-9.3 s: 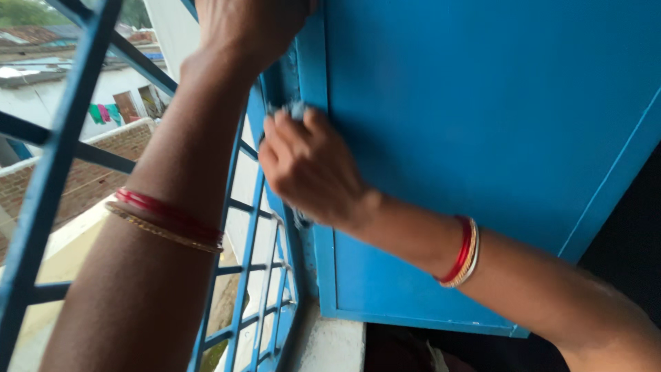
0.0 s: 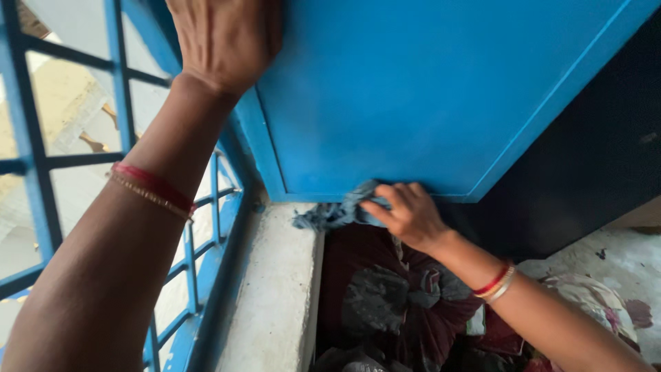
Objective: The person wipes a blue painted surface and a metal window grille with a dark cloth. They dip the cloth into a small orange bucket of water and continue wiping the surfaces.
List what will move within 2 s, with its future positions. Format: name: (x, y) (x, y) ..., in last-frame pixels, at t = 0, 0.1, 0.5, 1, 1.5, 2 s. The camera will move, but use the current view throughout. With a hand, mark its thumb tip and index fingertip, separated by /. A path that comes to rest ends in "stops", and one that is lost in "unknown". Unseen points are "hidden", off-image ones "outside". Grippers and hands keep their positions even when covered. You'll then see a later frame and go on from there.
dark blue-grey cloth: (341, 210) (371, 212) (442, 209) (392, 209) (550, 119) (503, 161)
right hand: (376, 205)/(365, 202) (402, 206)/(392, 204) (453, 207)/(445, 205) (408, 213)/(398, 211) (552, 123)/(600, 86) (489, 153)/(514, 143)

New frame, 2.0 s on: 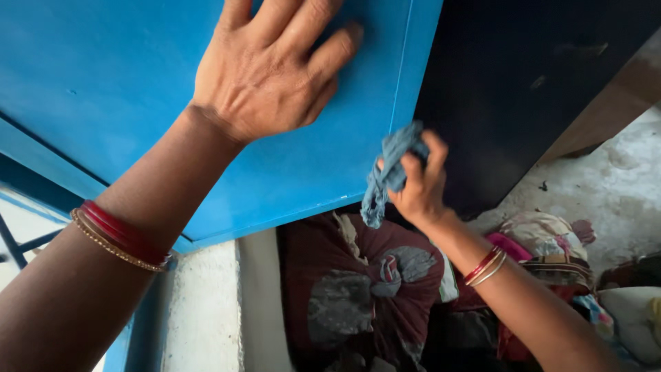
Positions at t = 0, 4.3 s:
right hand: (379, 158)/(397, 147) (110, 301)/(84, 309)

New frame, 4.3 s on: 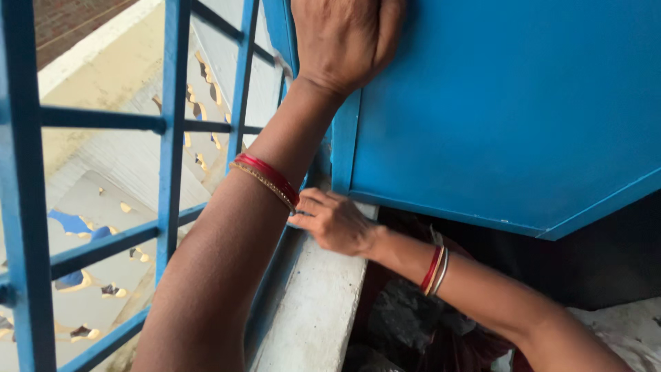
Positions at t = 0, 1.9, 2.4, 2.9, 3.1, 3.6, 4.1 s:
dark blue-grey cloth: hidden hidden (357, 250) (359, 184) (368, 169) (399, 148) (373, 158)
right hand: (309, 219)/(294, 216) (311, 215)/(311, 206) (307, 266)/(292, 264) (363, 158)/(345, 148) (386, 125)/(354, 126) (428, 98)/(399, 96) (422, 122)/(406, 117)

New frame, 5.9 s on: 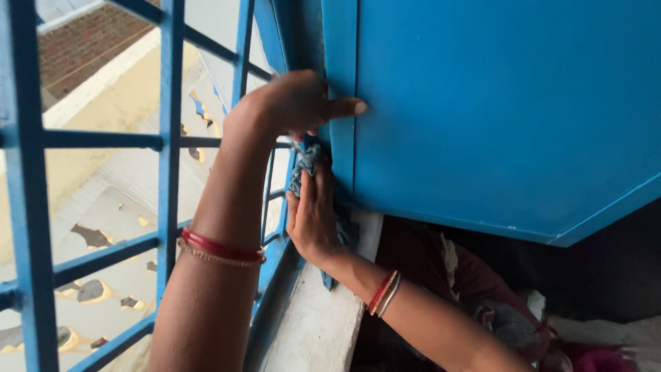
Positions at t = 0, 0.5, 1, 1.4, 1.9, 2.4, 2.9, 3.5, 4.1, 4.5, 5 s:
dark blue-grey cloth: (308, 170) (319, 223) (315, 212) (319, 216) (313, 233) (303, 238) (307, 217) (293, 252) (276, 297) (329, 228) (312, 260)
left hand: (364, 109)/(319, 123) (359, 113)/(316, 119) (361, 113)/(313, 120) (357, 107)/(316, 105) (349, 110)/(311, 112) (348, 109)/(311, 109) (351, 108)/(313, 111) (347, 107)/(309, 113) (341, 102)/(298, 121) (343, 107)/(302, 117) (341, 107)/(305, 116)
right hand: (289, 196)/(306, 167) (308, 202)/(310, 191) (301, 183)/(307, 177) (306, 189)/(311, 183) (297, 212)/(321, 205) (293, 277)/(292, 255) (311, 220)/(306, 208) (301, 239)/(288, 244) (283, 294)/(271, 293) (342, 200)/(324, 195) (313, 234)/(303, 215)

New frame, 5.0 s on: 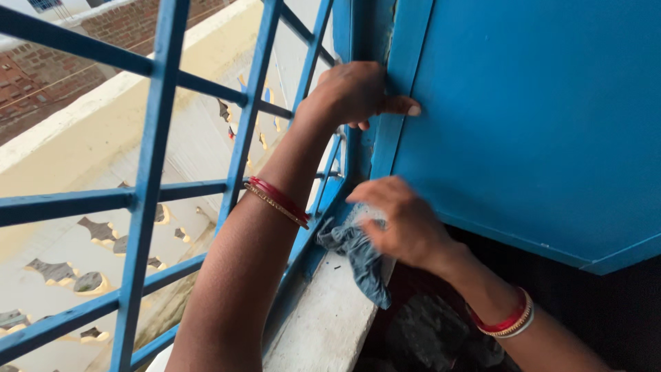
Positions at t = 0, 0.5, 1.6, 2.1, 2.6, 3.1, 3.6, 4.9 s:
dark blue-grey cloth: (356, 253) (341, 232) (341, 271) (348, 230) (368, 220) (341, 268) (312, 286) outside
left hand: (413, 110)/(374, 115) (417, 112)/(374, 114) (416, 128)/(368, 132) (414, 100)/(383, 96) (376, 115)/(366, 108) (355, 133)/(365, 120) (250, 228)/(262, 217) (173, 324)/(153, 331)
right hand: (362, 228)/(354, 209) (336, 210)/(341, 195) (331, 250)/(327, 243) (345, 207)/(334, 203) (364, 219)/(357, 206) (334, 280)/(327, 273) (316, 290)/(309, 291) outside

